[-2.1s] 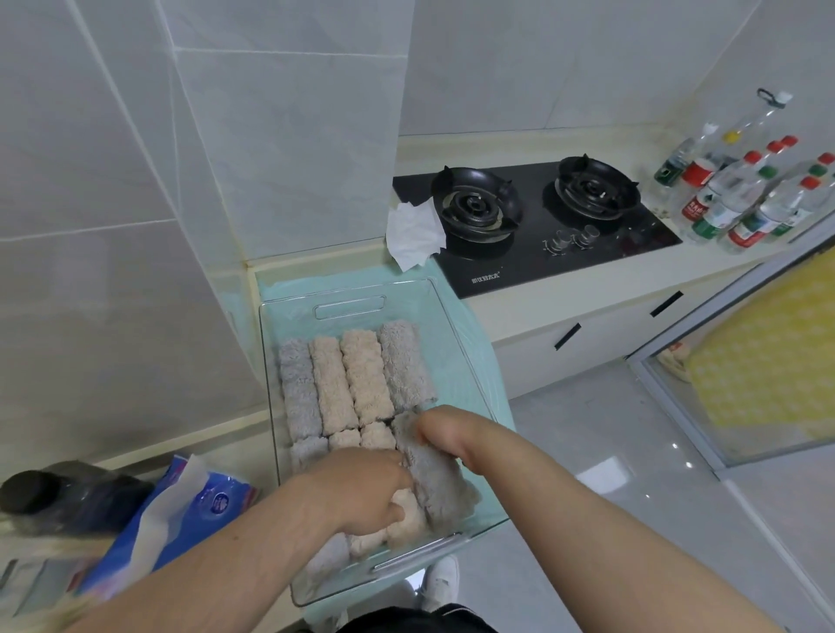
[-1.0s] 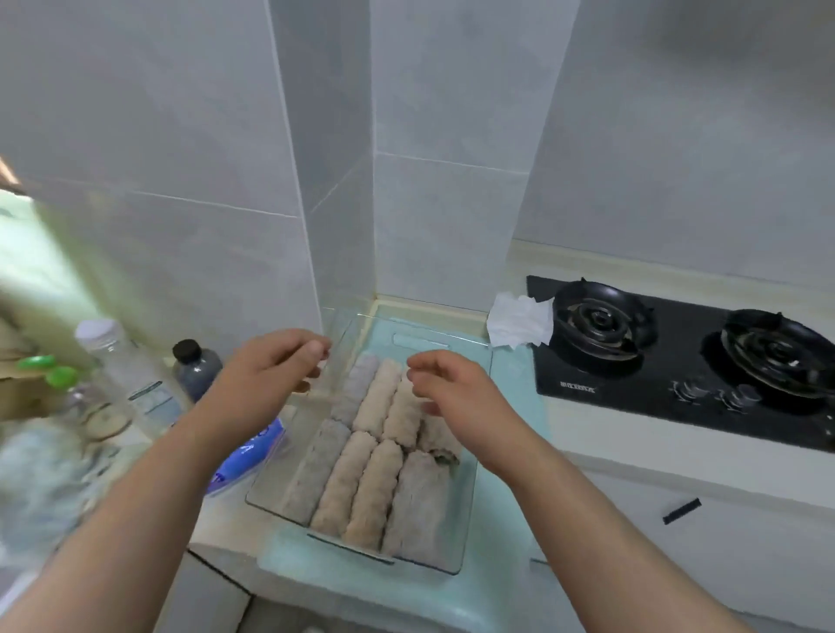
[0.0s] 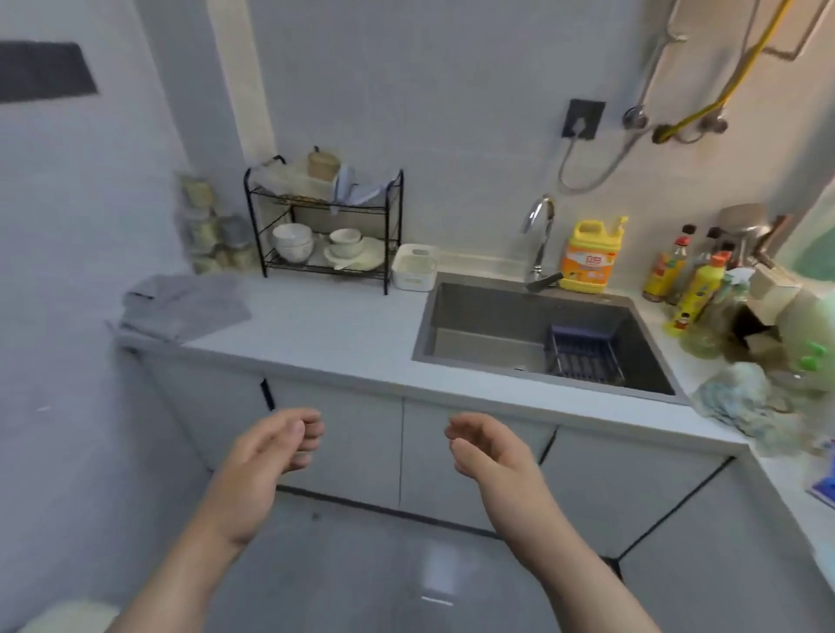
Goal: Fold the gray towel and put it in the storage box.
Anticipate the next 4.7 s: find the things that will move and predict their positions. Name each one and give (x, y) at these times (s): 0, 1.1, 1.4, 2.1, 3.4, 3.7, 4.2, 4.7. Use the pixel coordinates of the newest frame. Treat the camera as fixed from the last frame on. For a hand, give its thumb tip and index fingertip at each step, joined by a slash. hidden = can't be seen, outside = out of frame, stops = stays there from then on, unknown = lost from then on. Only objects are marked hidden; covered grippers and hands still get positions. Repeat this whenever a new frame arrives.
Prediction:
gray towel: (187, 307) (187, 307) (187, 307) (174, 275) (310, 320) (316, 340) (320, 335) (313, 319)
left hand: (299, 427)/(320, 421) (167, 323)/(171, 328) (169, 303)/(159, 314) (119, 266)/(114, 259) (271, 303)/(261, 305) (301, 297)/(304, 289) (300, 299)/(298, 292) (274, 303)/(279, 300)
right hand: (449, 446)/(444, 426) (255, 300)/(255, 298) (233, 292)/(238, 295) (209, 259)/(216, 258) (366, 326)/(373, 334) (363, 301)/(374, 310) (370, 298)/(370, 293) (367, 306)/(359, 301)

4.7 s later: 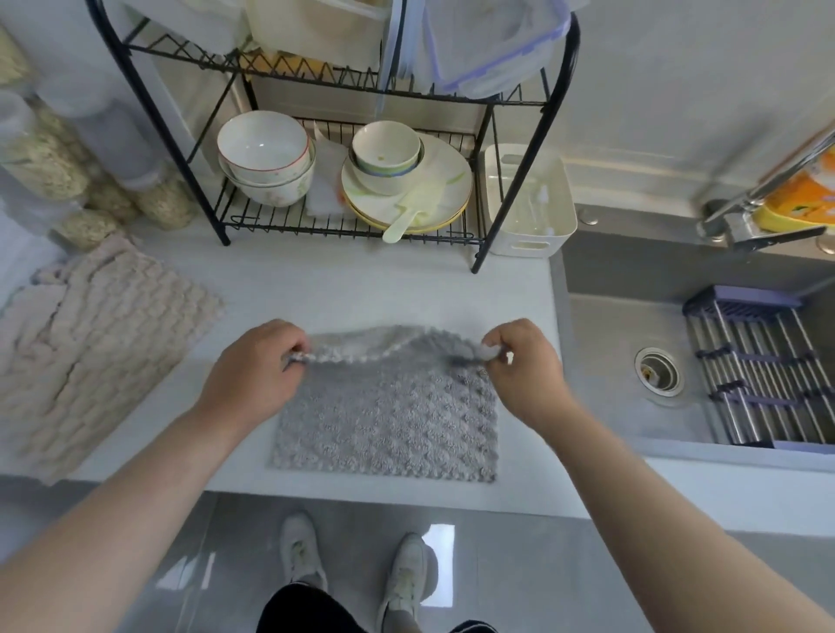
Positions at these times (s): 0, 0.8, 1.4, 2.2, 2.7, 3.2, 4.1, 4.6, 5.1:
gray towel: (389, 398) (392, 425) (436, 399) (391, 381) (387, 386) (376, 364) (456, 351) outside hidden
left hand: (290, 362)/(300, 357) (287, 476)/(294, 468) (432, 447)/(427, 361) (301, 389)/(293, 349) (332, 391)/(305, 316) (331, 341)/(353, 333) (399, 365)/(425, 298) outside outside
right hand: (498, 358)/(484, 354) (498, 464)/(479, 460) (515, 394)/(514, 392) (343, 378)/(363, 364) (423, 392)/(427, 381) (425, 376)/(418, 349) (508, 399)/(527, 362) outside unknown

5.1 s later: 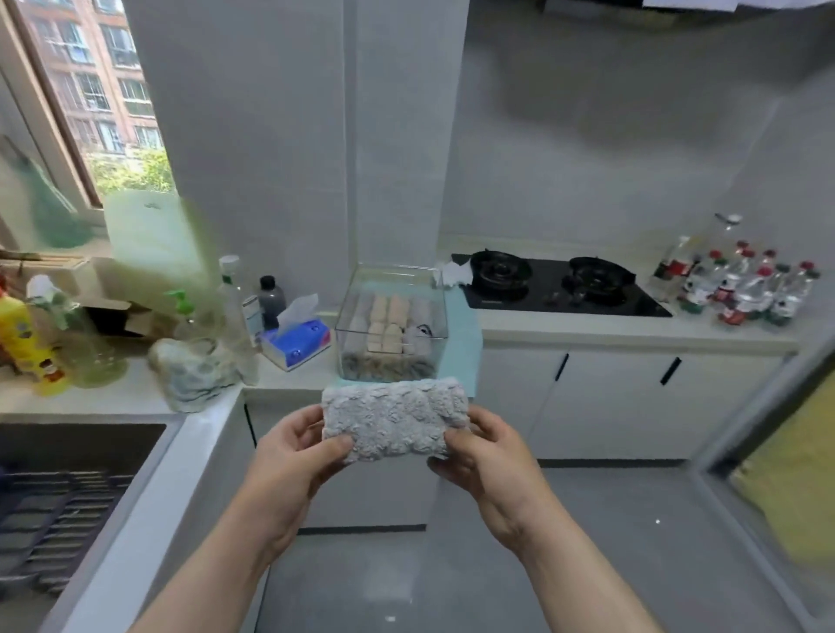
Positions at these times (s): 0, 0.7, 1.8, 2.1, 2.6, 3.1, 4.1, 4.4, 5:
gray towel: (394, 418) (414, 265) (448, 271) (409, 290) (408, 313) (413, 312) (417, 310) (415, 304) (412, 261)
left hand: (357, 451)/(346, 411) (393, 287)/(390, 271) (402, 319)/(404, 327) (406, 314)/(413, 319) (392, 317)/(401, 324) (393, 317)/(406, 323) (405, 317)/(413, 318) (396, 312)/(401, 311) (380, 237)/(384, 240)
right hand: (442, 437)/(434, 413) (438, 283)/(439, 273) (461, 268)/(457, 261) (423, 286)/(416, 279) (422, 305)/(418, 306) (417, 298)/(411, 304) (417, 282)/(415, 303) (416, 281)/(409, 295) (419, 228)/(413, 231)

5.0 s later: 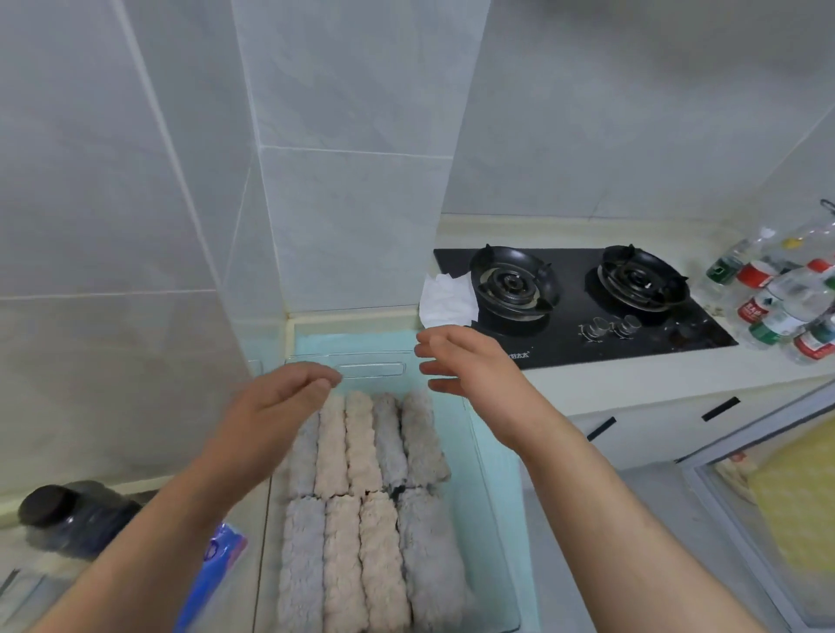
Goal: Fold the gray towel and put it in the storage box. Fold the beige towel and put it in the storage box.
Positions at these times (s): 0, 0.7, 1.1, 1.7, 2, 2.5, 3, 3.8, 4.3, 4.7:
left hand: (335, 379)/(345, 379) outside unknown
right hand: (430, 340)/(413, 342) (453, 576)/(429, 593) unknown

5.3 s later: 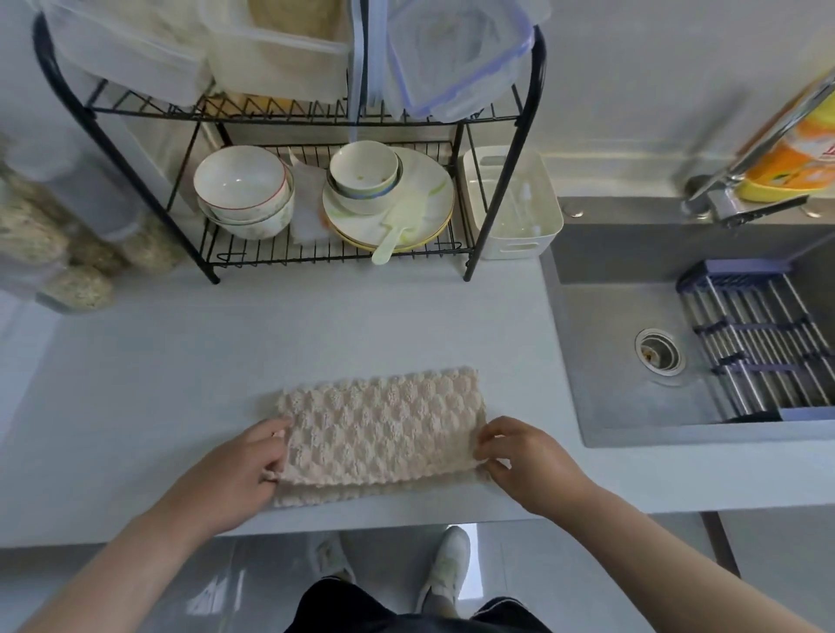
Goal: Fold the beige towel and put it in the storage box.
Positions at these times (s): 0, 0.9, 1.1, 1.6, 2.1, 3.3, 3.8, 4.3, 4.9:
beige towel: (380, 433) (404, 439) (436, 409) (422, 389) (404, 393) (405, 420) (414, 417) (411, 413) (688, 458)
left hand: (262, 480)/(263, 478) (414, 480)/(388, 388) (447, 452)/(427, 369) (305, 413)/(282, 360) (303, 415)/(280, 359) (369, 441)/(382, 410) (392, 428)/(394, 401) (391, 417)/(373, 380) (637, 454)/(664, 394)
right hand: (489, 465)/(475, 462) (463, 420)/(477, 418) (501, 395)/(501, 392) (457, 359)/(461, 306) (443, 371)/(464, 376) (442, 420)/(427, 398) (441, 424)/(430, 401) (439, 414)/(449, 378) (761, 500)/(783, 473)

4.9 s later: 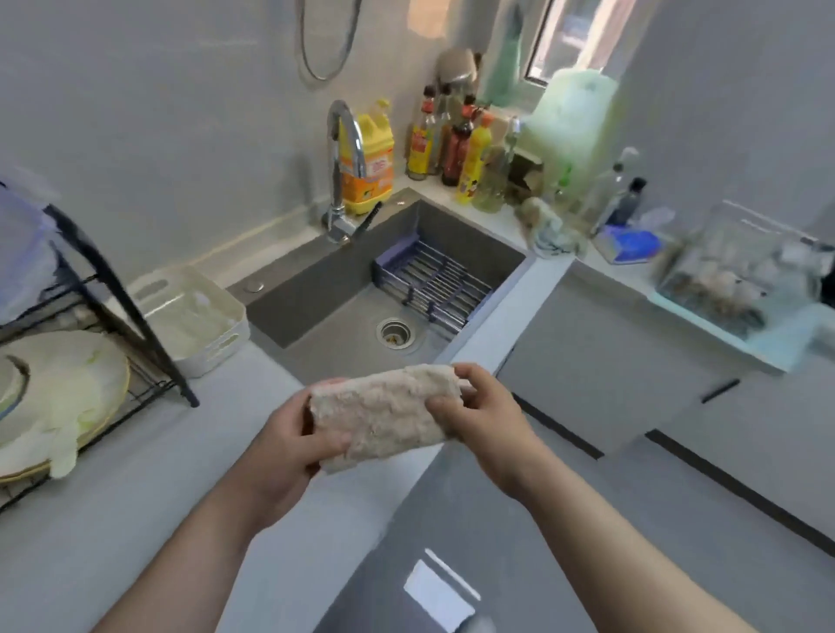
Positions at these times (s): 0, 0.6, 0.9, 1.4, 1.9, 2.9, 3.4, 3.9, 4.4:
beige towel: (388, 415) (801, 358) (821, 310) (815, 236) outside (793, 262) (739, 307) (746, 301) (760, 302)
left hand: (354, 442)/(355, 387) (756, 343)/(765, 324) (789, 292)/(796, 281) (781, 226)/(791, 215) outside/(830, 252) (753, 299)/(742, 301) (735, 298)/(716, 302) (737, 302)/(718, 307) (751, 306)/(732, 310)
right hand: (431, 404)/(430, 380) outside outside outside outside (813, 261)/(806, 251) (756, 296)/(749, 301) (758, 282)/(742, 293) (774, 277)/(746, 284)

